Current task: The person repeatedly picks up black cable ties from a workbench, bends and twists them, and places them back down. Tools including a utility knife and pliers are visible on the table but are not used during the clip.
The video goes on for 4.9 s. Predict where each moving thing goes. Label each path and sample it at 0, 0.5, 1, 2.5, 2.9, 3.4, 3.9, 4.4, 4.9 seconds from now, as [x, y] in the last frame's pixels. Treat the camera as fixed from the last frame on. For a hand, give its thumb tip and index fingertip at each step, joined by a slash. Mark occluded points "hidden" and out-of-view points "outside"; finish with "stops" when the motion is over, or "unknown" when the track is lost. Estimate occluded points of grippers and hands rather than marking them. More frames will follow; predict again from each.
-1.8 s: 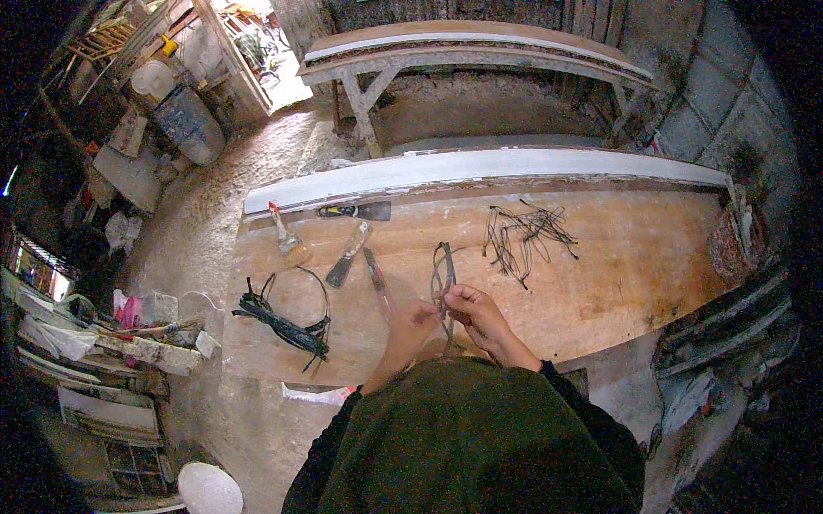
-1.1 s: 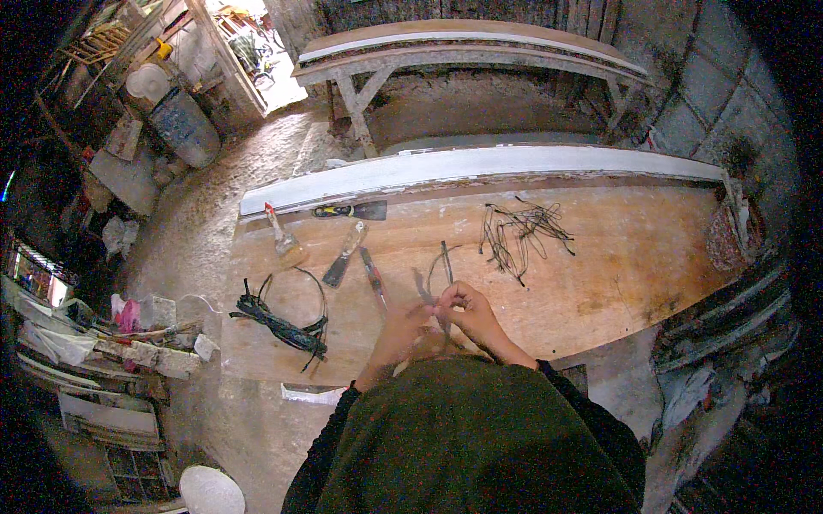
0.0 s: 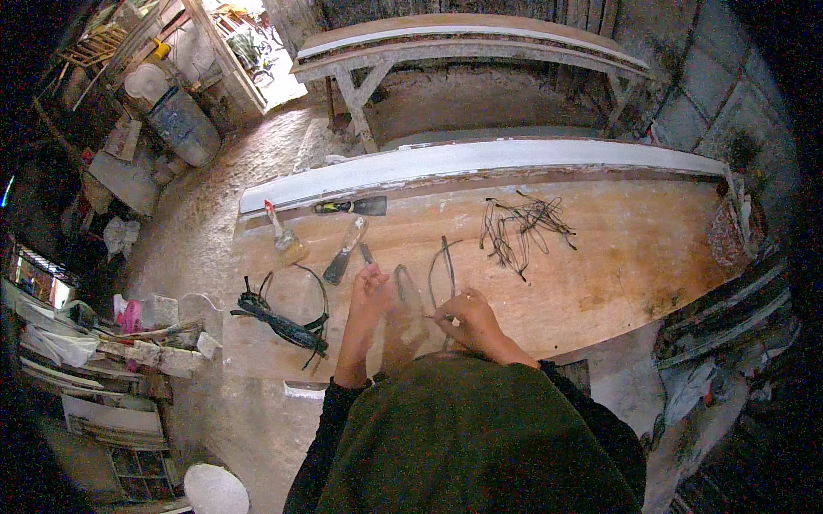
black plastic tie strip: [400, 271] [406, 297] [410, 291] [360, 308] [387, 276] [385, 289] [415, 238] stops
left hand: [386, 284]/[379, 268] [381, 286]/[375, 265] [380, 284]/[377, 271] [428, 315]/[430, 313] [424, 304]/[426, 307] stops
right hand: [444, 322]/[441, 320] [454, 317]/[453, 314] [459, 307]/[459, 303] [435, 317]/[429, 321] [434, 317]/[432, 314] [435, 320]/[429, 318] [440, 309]/[443, 310] [440, 317]/[436, 307] [439, 313]/[436, 303]

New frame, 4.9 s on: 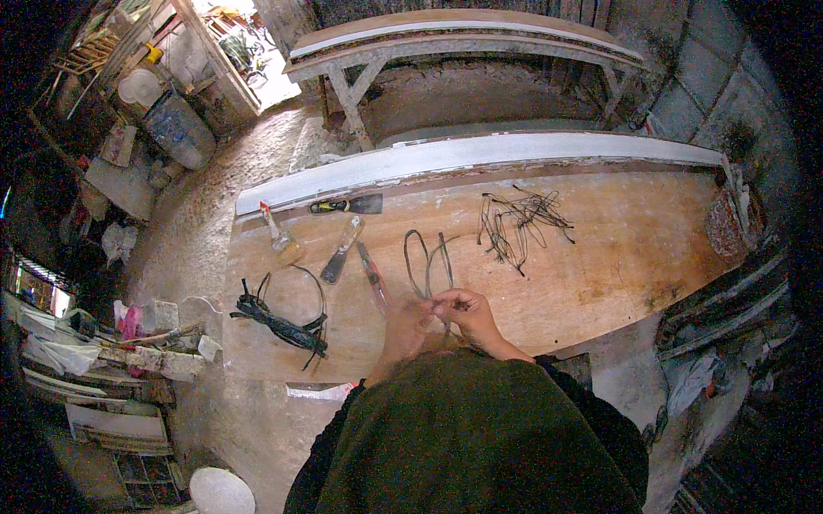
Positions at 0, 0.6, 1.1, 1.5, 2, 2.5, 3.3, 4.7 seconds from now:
black plastic tie strip: [411, 233] [437, 242] [414, 238] [458, 255] [458, 268] [436, 304] [441, 295] [445, 312]
left hand: [424, 304]/[418, 303] [425, 306]/[424, 303] [421, 301]/[422, 300] [428, 306]/[417, 297] [434, 311]/[421, 294] [442, 309]/[443, 300] [442, 301]/[433, 291] [442, 315]/[443, 309]
right hand: [437, 310]/[433, 300] [439, 311]/[442, 309] [439, 303]/[440, 307] [441, 312]/[440, 307] [446, 307]/[447, 304] [451, 299]/[446, 301] [447, 296]/[446, 293] [447, 318]/[451, 312]

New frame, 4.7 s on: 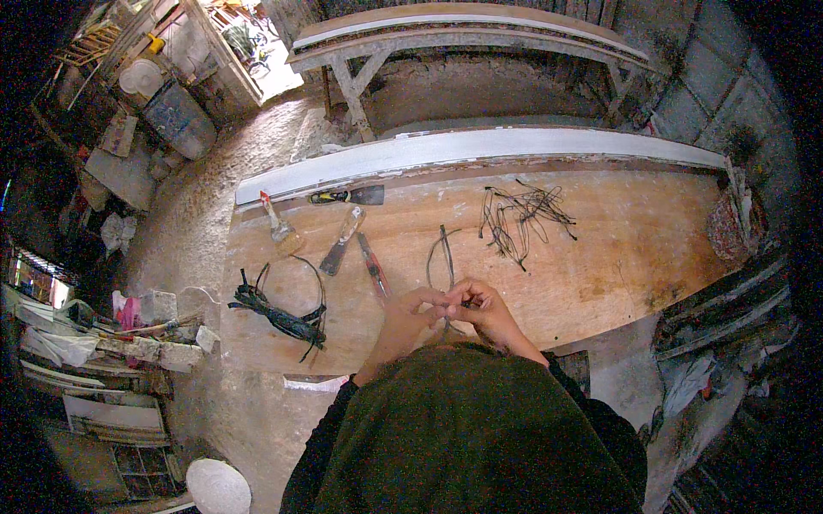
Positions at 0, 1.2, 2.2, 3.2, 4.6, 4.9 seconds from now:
black plastic tie strip: [446, 306] [446, 303] [423, 294] [420, 312] [316, 344] [307, 342]
left hand: [443, 309]/[444, 303] [436, 317]/[430, 283] [406, 293]/[400, 286] [408, 298]/[404, 296] [318, 325]/[317, 327] [308, 321]/[308, 321]
right hand: [448, 312]/[452, 305] [471, 285]/[462, 275] [452, 303]/[444, 292] [439, 322]/[439, 314] [334, 385]/[330, 376] [313, 380]/[317, 375]

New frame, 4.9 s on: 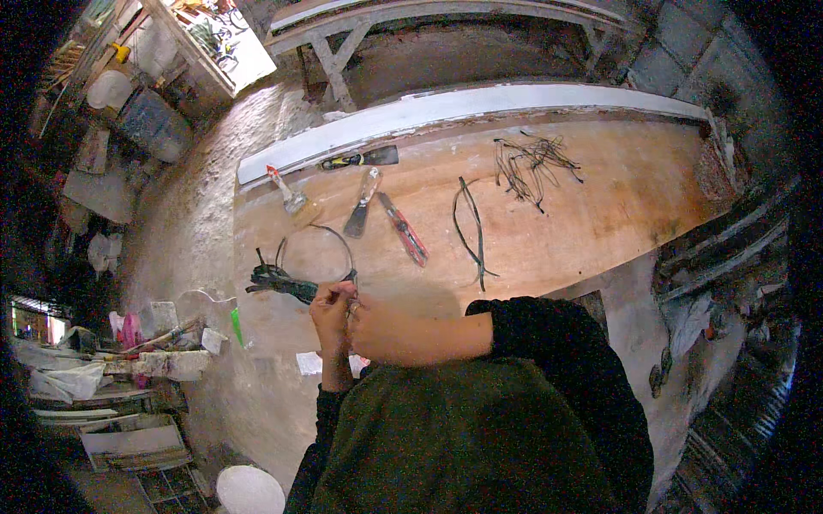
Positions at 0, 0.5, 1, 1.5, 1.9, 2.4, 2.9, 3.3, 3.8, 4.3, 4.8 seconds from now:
black plastic tie strip: [352, 306] [361, 288] [369, 270] [393, 260] [475, 237] [472, 239] [432, 231] [468, 222] [469, 246] [470, 267] [502, 240]
left hand: [348, 285]/[347, 285] [354, 294]/[354, 292] [362, 289]/[356, 293] [380, 255]/[378, 257] [473, 258]/[470, 256] [458, 241]/[457, 242] [435, 226]/[432, 225] [475, 254]/[473, 257] [433, 240]/[430, 239] [453, 264]/[453, 266] [510, 264]/[506, 259]
right hand: [368, 344]/[371, 338] [353, 313]/[344, 302] [392, 244]/[388, 236] [423, 278]/[417, 275] [491, 224]/[487, 229] [493, 241]/[490, 241] [458, 251]/[451, 240] [465, 209]/[464, 199] [472, 276]/[465, 272] [483, 264]/[483, 263] [493, 218]/[495, 211]

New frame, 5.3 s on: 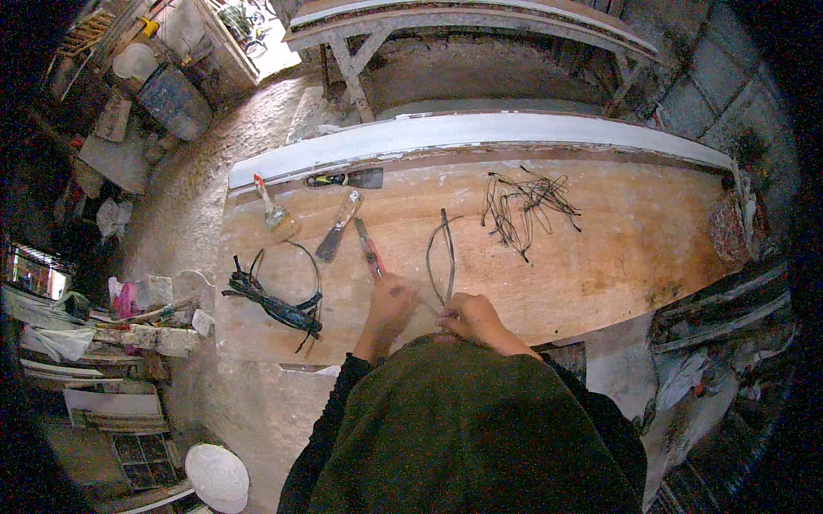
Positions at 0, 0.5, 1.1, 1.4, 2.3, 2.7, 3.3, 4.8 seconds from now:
black plastic tie strip: [430, 306] [458, 307] [509, 217] hidden hidden hidden hidden hidden
black plastic tie strip: [453, 262] [453, 262] [453, 262] [453, 271] [449, 299] [470, 290] [422, 238] [413, 276]
left hand: [413, 290]/[411, 293] [430, 304]/[426, 301] [455, 308]/[442, 302] [446, 316]/[437, 311] [395, 292]/[398, 305] [423, 319]/[422, 317] [423, 286]/[425, 284] [422, 286]/[436, 287]
right hand: [445, 320]/[451, 312] [481, 310]/[486, 306] [505, 223]/[510, 211] [459, 253]/[454, 248] [489, 272]/[492, 287] [532, 252]/[519, 239] [456, 286]/[459, 286] [441, 297]/[439, 288]

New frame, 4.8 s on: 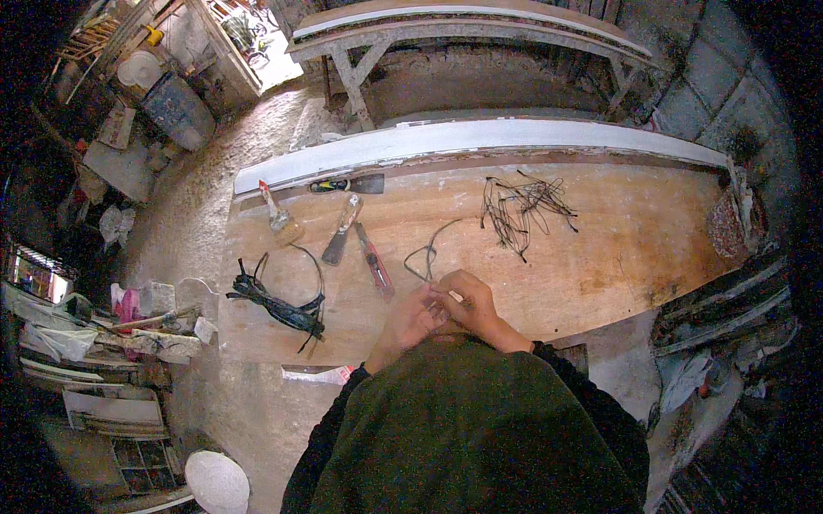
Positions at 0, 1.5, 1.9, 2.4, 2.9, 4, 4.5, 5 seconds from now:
black plastic tie strip: [410, 258] [379, 275] [378, 273] [369, 283] [405, 267] [418, 268] [431, 261] [416, 327]
left hand: [422, 285]/[436, 286] [428, 300]/[429, 299] [423, 296]/[423, 297] [420, 294]/[420, 300] [428, 295]/[423, 299] [422, 292]/[421, 288] [428, 300]/[410, 280] [419, 329]/[415, 321]
right hand: [440, 295]/[439, 286] [434, 303]/[435, 298] [437, 304]/[435, 300] [432, 303]/[433, 300] [437, 294]/[436, 296] [441, 300]/[436, 296] [441, 301]/[439, 297] [428, 321]/[423, 319]

